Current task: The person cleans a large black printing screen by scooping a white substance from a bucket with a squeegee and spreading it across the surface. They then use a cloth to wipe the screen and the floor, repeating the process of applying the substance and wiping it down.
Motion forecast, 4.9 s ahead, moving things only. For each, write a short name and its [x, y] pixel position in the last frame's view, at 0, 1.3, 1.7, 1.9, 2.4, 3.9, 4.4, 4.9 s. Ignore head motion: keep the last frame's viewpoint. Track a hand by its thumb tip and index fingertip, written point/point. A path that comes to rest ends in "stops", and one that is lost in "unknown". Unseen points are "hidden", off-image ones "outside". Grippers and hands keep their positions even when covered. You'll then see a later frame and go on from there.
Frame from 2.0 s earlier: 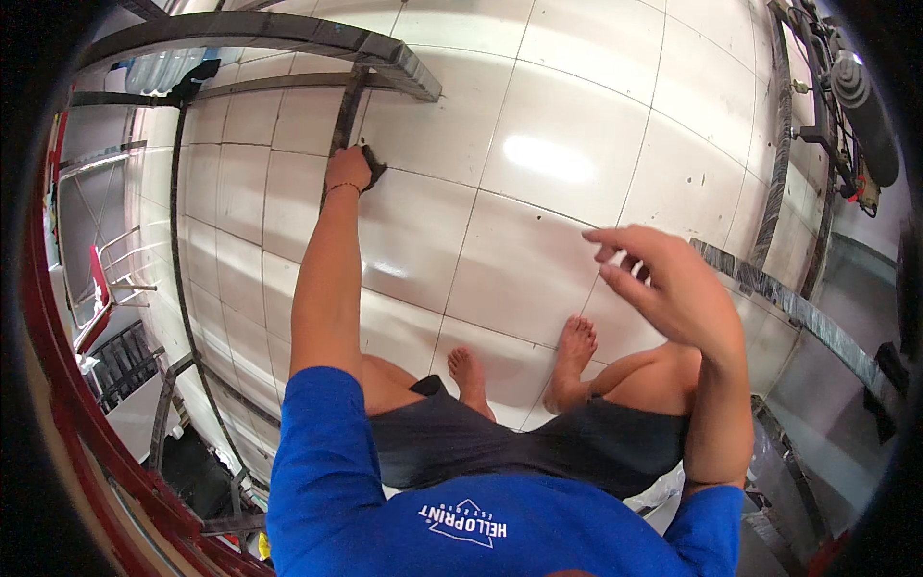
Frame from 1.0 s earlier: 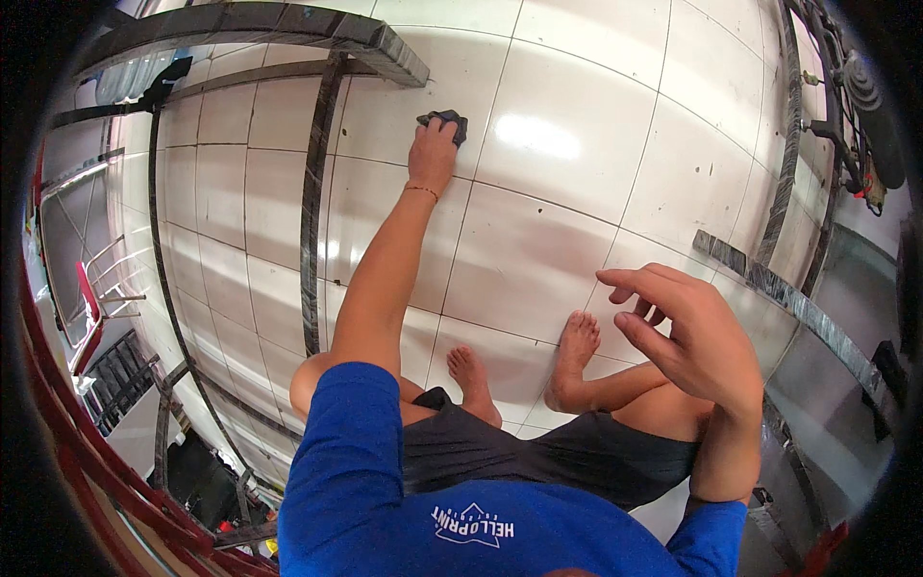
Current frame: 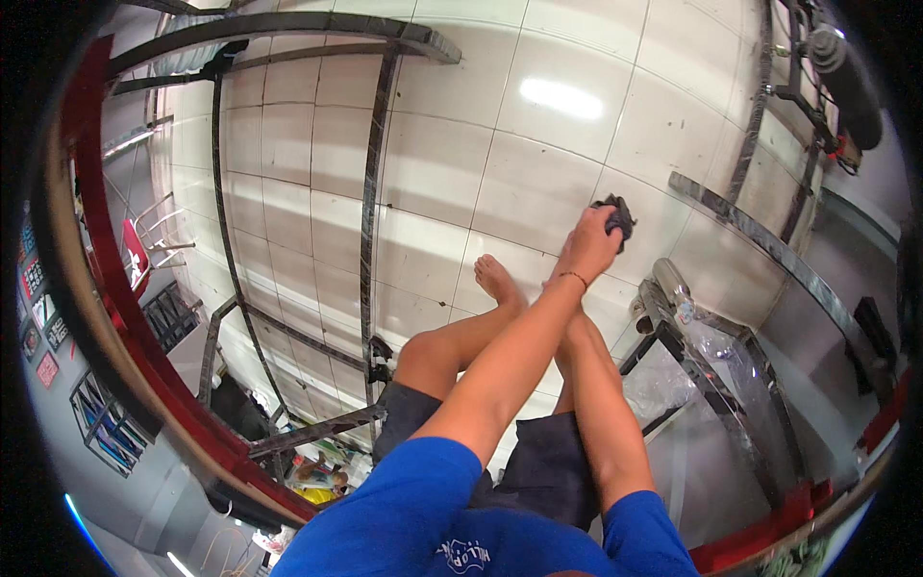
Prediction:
dark gray cloth: [616, 221] [289, 537] [263, 556] [260, 558] [291, 555] [428, 484] [431, 481] [446, 475]
black squeegee with green blade: hidden [241, 464] [230, 455] [225, 459] [169, 426] [154, 409] [138, 388] [158, 425]
left hand: [616, 229]/[609, 209] [291, 547]/[286, 531] [282, 570]/[260, 550] [281, 572]/[256, 551] [308, 568]/[286, 554] [420, 490]/[426, 483] [432, 489]/[434, 487] [445, 484]/[446, 482]
right hand: [542, 290]/[542, 283] [269, 489]/[227, 470] [238, 474]/[224, 459] [229, 474]/[217, 462] [149, 418]/[146, 408] [160, 412]/[155, 409] [140, 390]/[137, 382] [166, 442]/[151, 431]

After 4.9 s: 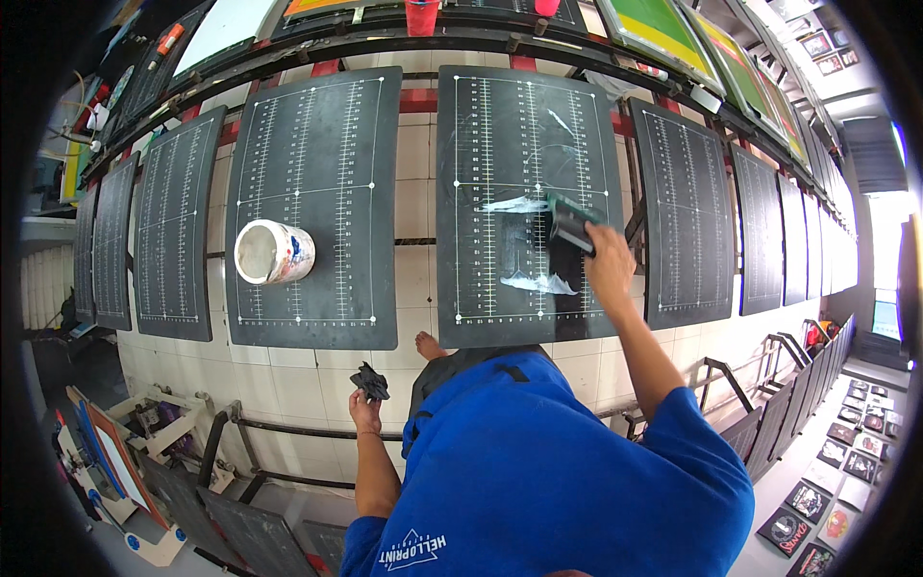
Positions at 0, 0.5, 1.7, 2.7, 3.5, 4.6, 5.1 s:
dark gray cloth: [371, 382] [365, 375] [380, 378] [389, 393] [383, 380] [387, 368] [375, 361]
black squeegee with green blade: [573, 224] [514, 115] [557, 245] [478, 151] [577, 106] [582, 133] [572, 288]
left hand: [360, 387]/[360, 386] [355, 382]/[355, 383] [370, 382]/[369, 384] [379, 398]/[378, 401] [374, 383]/[372, 386] [372, 369]/[371, 371] [366, 361]/[364, 364]
right hand: [589, 258]/[582, 227] [538, 135]/[529, 118] [571, 273]/[565, 242] [491, 159]/[485, 139] [576, 124]/[583, 124] [608, 156]/[600, 129] [584, 322]/[589, 291]

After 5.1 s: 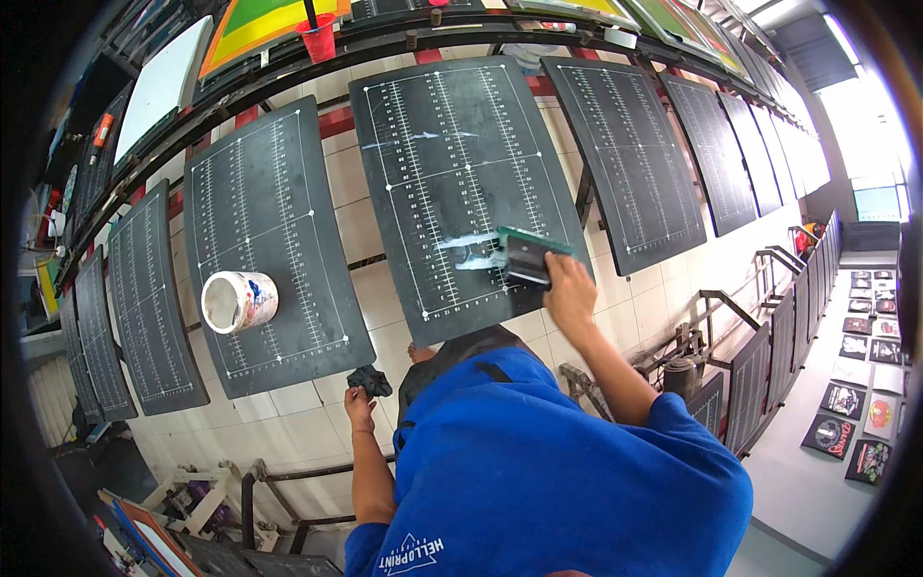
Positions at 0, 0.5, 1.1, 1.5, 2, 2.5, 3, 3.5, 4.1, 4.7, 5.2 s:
dark gray cloth: [369, 382] [349, 406] [356, 401] [361, 399] [388, 414] [442, 408] [477, 418] [470, 408] [470, 412] [493, 416] [484, 430]
black squeegee with green blade: [531, 255] [515, 265] [446, 284] [463, 278] [475, 242] [464, 241] [399, 117] [447, 255] [432, 279] [471, 307] [412, 116]
left hand: [360, 384]/[360, 388] [340, 409]/[340, 414] [348, 400]/[347, 403] [353, 401]/[353, 403] [381, 420]/[383, 423] [438, 418]/[440, 421] [475, 428]/[477, 431] [468, 416]/[471, 419] [469, 418]/[472, 421] [489, 422]/[494, 425] [483, 437]/[486, 439]
right hand: [552, 285]/[548, 253] [534, 294]/[537, 267] [483, 290]/[471, 267] [498, 280]/[482, 262] [508, 232]/[487, 213] [489, 234]/[467, 220] [424, 130]/[420, 120] [481, 242]/[460, 233] [462, 269]/[434, 266] [496, 292]/[465, 292] [440, 116]/[426, 109]

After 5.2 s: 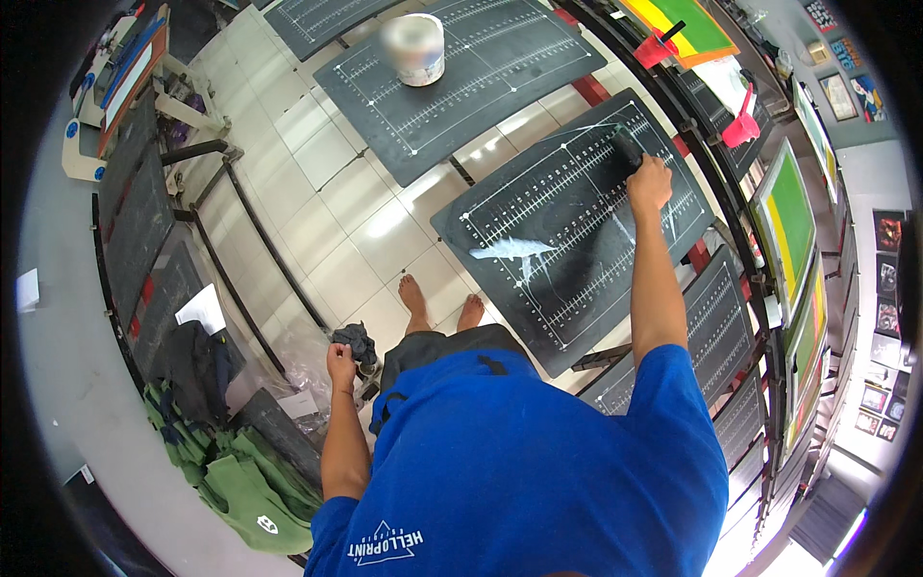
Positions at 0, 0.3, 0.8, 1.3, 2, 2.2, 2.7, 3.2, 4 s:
dark gray cloth: [355, 345] [353, 355] [358, 360] [388, 352] [394, 377] [384, 383] [357, 372] [334, 325] [320, 218]
black squeegee with green blade: [629, 149] [554, 211] [617, 126] [518, 301] [498, 237] [504, 298] [565, 240] [636, 204] [535, 180]
left hand: [347, 347]/[346, 351] [345, 354]/[344, 358] [350, 362]/[349, 366] [381, 357]/[379, 361] [386, 381]/[384, 384] [375, 387]/[374, 391] [349, 371]/[346, 376] [326, 325]/[322, 329] [317, 212]/[312, 213]
right hand: [639, 172]/[640, 158] [581, 234]/[575, 207] [629, 151]/[631, 144] [551, 314]/[529, 288] [524, 257]/[513, 233] [524, 313]/[512, 286] [573, 271]/[580, 245] [625, 223]/[638, 212] [536, 207]/[555, 179]

